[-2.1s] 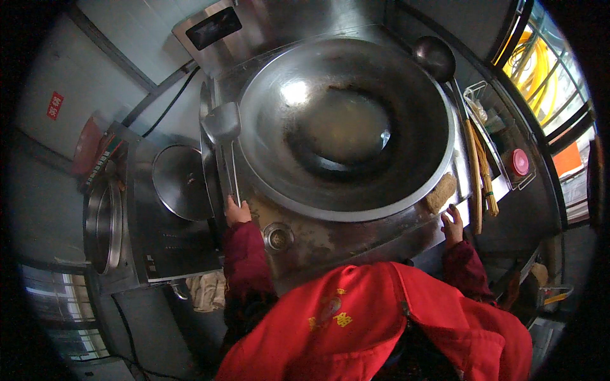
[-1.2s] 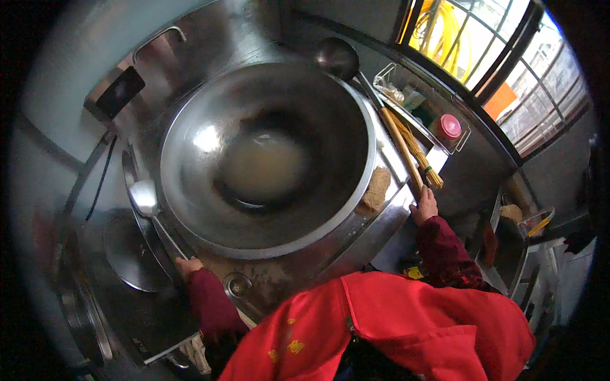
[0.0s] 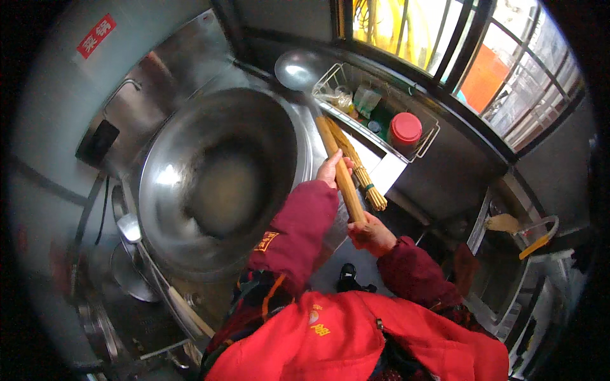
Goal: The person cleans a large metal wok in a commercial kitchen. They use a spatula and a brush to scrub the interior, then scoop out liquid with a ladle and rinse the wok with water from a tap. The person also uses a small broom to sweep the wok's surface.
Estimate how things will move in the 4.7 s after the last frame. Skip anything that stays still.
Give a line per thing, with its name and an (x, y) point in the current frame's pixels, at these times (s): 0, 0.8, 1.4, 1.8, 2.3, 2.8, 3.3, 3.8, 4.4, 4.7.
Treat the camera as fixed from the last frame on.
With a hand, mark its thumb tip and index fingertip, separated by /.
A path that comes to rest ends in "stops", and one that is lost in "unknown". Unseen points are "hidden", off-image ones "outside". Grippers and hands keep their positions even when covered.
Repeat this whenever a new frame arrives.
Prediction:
large metal ladle with long wooden handle: (323, 126) (254, 222) (251, 213) (261, 196) (275, 202) (338, 226) (458, 320) (490, 376) (489, 377) (490, 371)
left hand: (339, 149)/(345, 157) (245, 205)/(247, 209) (253, 198)/(257, 204) (266, 181)/(267, 187) (276, 183)/(275, 189) (325, 192)/(326, 201) (449, 275)/(445, 278) (484, 328)/(480, 332) (487, 336)/(482, 339) (488, 335)/(485, 335)
right hand: (350, 227)/(351, 222) (349, 251)/(340, 235) (305, 253)/(299, 234) (304, 262)/(293, 242) (353, 288)/(342, 263) (446, 372)/(449, 346) unknown

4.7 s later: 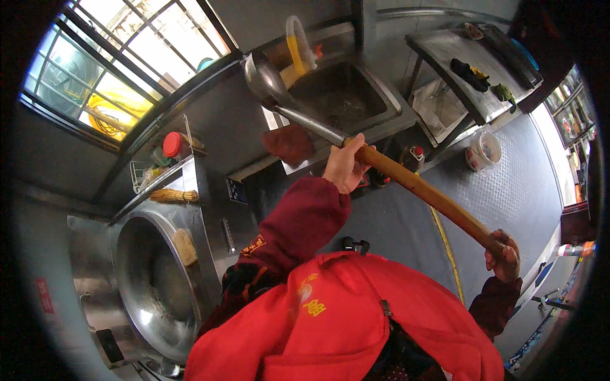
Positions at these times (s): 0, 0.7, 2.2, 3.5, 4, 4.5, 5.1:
large metal ladle with long wooden handle: (362, 153) (190, 221) (160, 292) (161, 270) (155, 267) (145, 248) (249, 195)
left hand: (358, 136)/(360, 139) (170, 208)/(174, 216) (169, 285)/(172, 287) (172, 259)/(176, 263) (166, 257)/(170, 258) (156, 233)/(161, 232) (253, 169)/(258, 173)
right hand: (510, 250)/(494, 235) (336, 220)/(316, 183) (166, 282)/(161, 269) (165, 278)/(155, 273) (167, 270)/(156, 261) (209, 274)/(194, 248) (445, 319)/(466, 303)

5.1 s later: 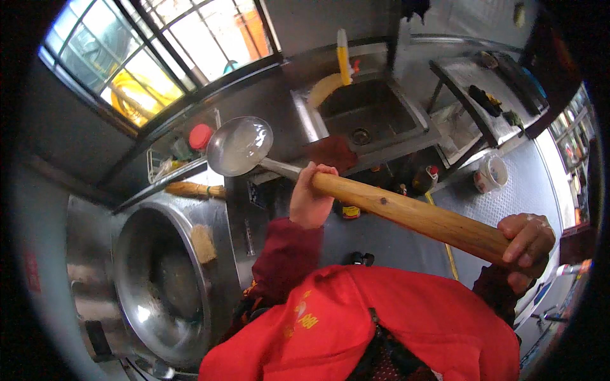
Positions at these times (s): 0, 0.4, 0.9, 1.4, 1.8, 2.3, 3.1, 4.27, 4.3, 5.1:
large metal ladle with long wooden handle: (326, 183) (398, 169) (410, 158) (384, 159) (251, 190) (173, 288) (182, 285) (167, 265) (166, 264) (309, 190)
left hand: (310, 164)/(315, 169) (379, 151)/(383, 157) (401, 142)/(402, 151) (371, 146)/(375, 149) (240, 185)/(240, 181) (177, 276)/(180, 278) (189, 280)/(191, 280) (175, 255)/(179, 256) (174, 253)/(179, 254) (298, 167)/(299, 174)
right hand: (505, 284)/(522, 264) (518, 282)/(535, 259) (529, 244)/(529, 239) (526, 255)/(532, 239) (498, 205)/(497, 173) (219, 239)/(220, 222) (185, 252)/(184, 244) (203, 273)/(207, 251) (209, 272)/(215, 248) (512, 292)/(533, 265)

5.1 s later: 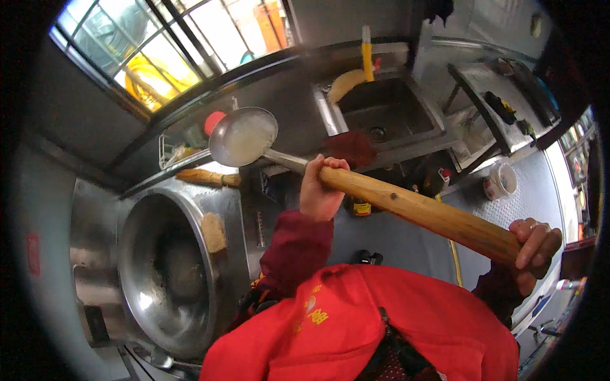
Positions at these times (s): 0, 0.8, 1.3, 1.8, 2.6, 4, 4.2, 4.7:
large metal ladle with long wooden handle: (334, 177) (426, 164) (406, 160) (263, 194) (185, 289) (171, 251) (176, 247) (262, 205)
left hand: (319, 157)/(320, 164) (419, 150)/(422, 156) (402, 149)/(407, 152) (251, 187)/(252, 188) (191, 286)/(193, 288) (179, 241)/(184, 245) (184, 234)/(188, 239) (255, 183)/(257, 188)
right hand: (519, 284)/(538, 261) (536, 251)/(537, 243) (527, 238)/(527, 227) (446, 175)/(441, 161) (208, 235)/(209, 228) (198, 254)/(194, 235) (230, 256)/(230, 233) (455, 280)/(470, 258)

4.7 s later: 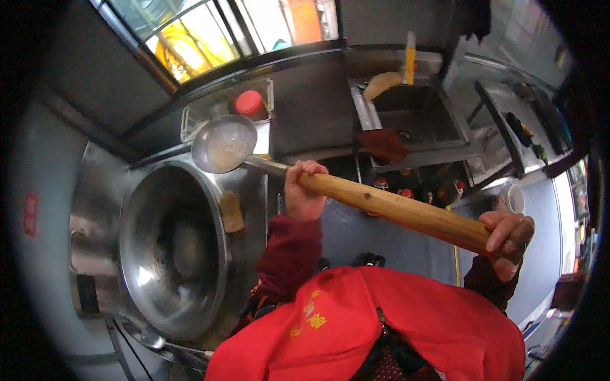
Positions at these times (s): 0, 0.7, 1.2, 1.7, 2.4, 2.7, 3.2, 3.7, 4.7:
large metal ladle with long wooden handle: (316, 182) (463, 175) (455, 167) (318, 164) (193, 265) (198, 266) (190, 232) (181, 218) (430, 176)
left hand: (298, 163)/(299, 168) (452, 158)/(453, 164) (452, 154)/(454, 161) (302, 156)/(300, 156) (197, 262)/(200, 263) (205, 264)/(207, 264) (196, 226)/(199, 229) (188, 210)/(193, 212) (421, 159)/(427, 165)
right hand: (494, 267)/(508, 247) (544, 288)/(547, 279) (543, 269)/(543, 260) (515, 170)/(506, 163) (221, 205)/(226, 202) (215, 202)/(219, 200) (208, 212)/(212, 208) (223, 200)/(227, 190) (558, 274)/(558, 261)

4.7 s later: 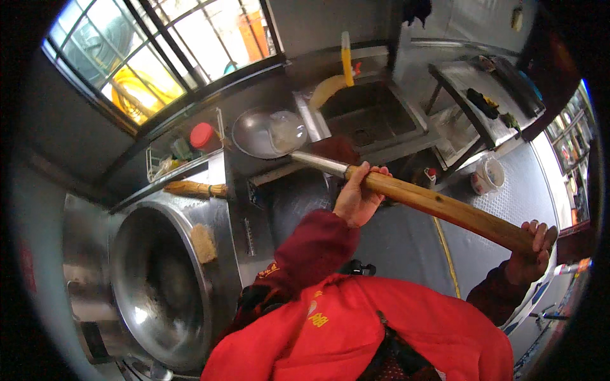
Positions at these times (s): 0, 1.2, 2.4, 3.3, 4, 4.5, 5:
large metal ladle with long wooden handle: (373, 181) (253, 198) (184, 302) (168, 272) (231, 232) (381, 183) (410, 180)
left hand: (364, 164)/(372, 169) (245, 178)/(250, 183) (188, 295)/(191, 296) (175, 261)/(180, 263) (230, 218)/(234, 216) (374, 166)/(380, 170) (406, 164)/(412, 172)
right hand: (543, 255)/(543, 239) (466, 218)/(465, 203) (201, 256)/(204, 255) (197, 271)/(198, 261) (447, 256)/(456, 226) (529, 267)/(532, 257) (528, 250)/(527, 250)

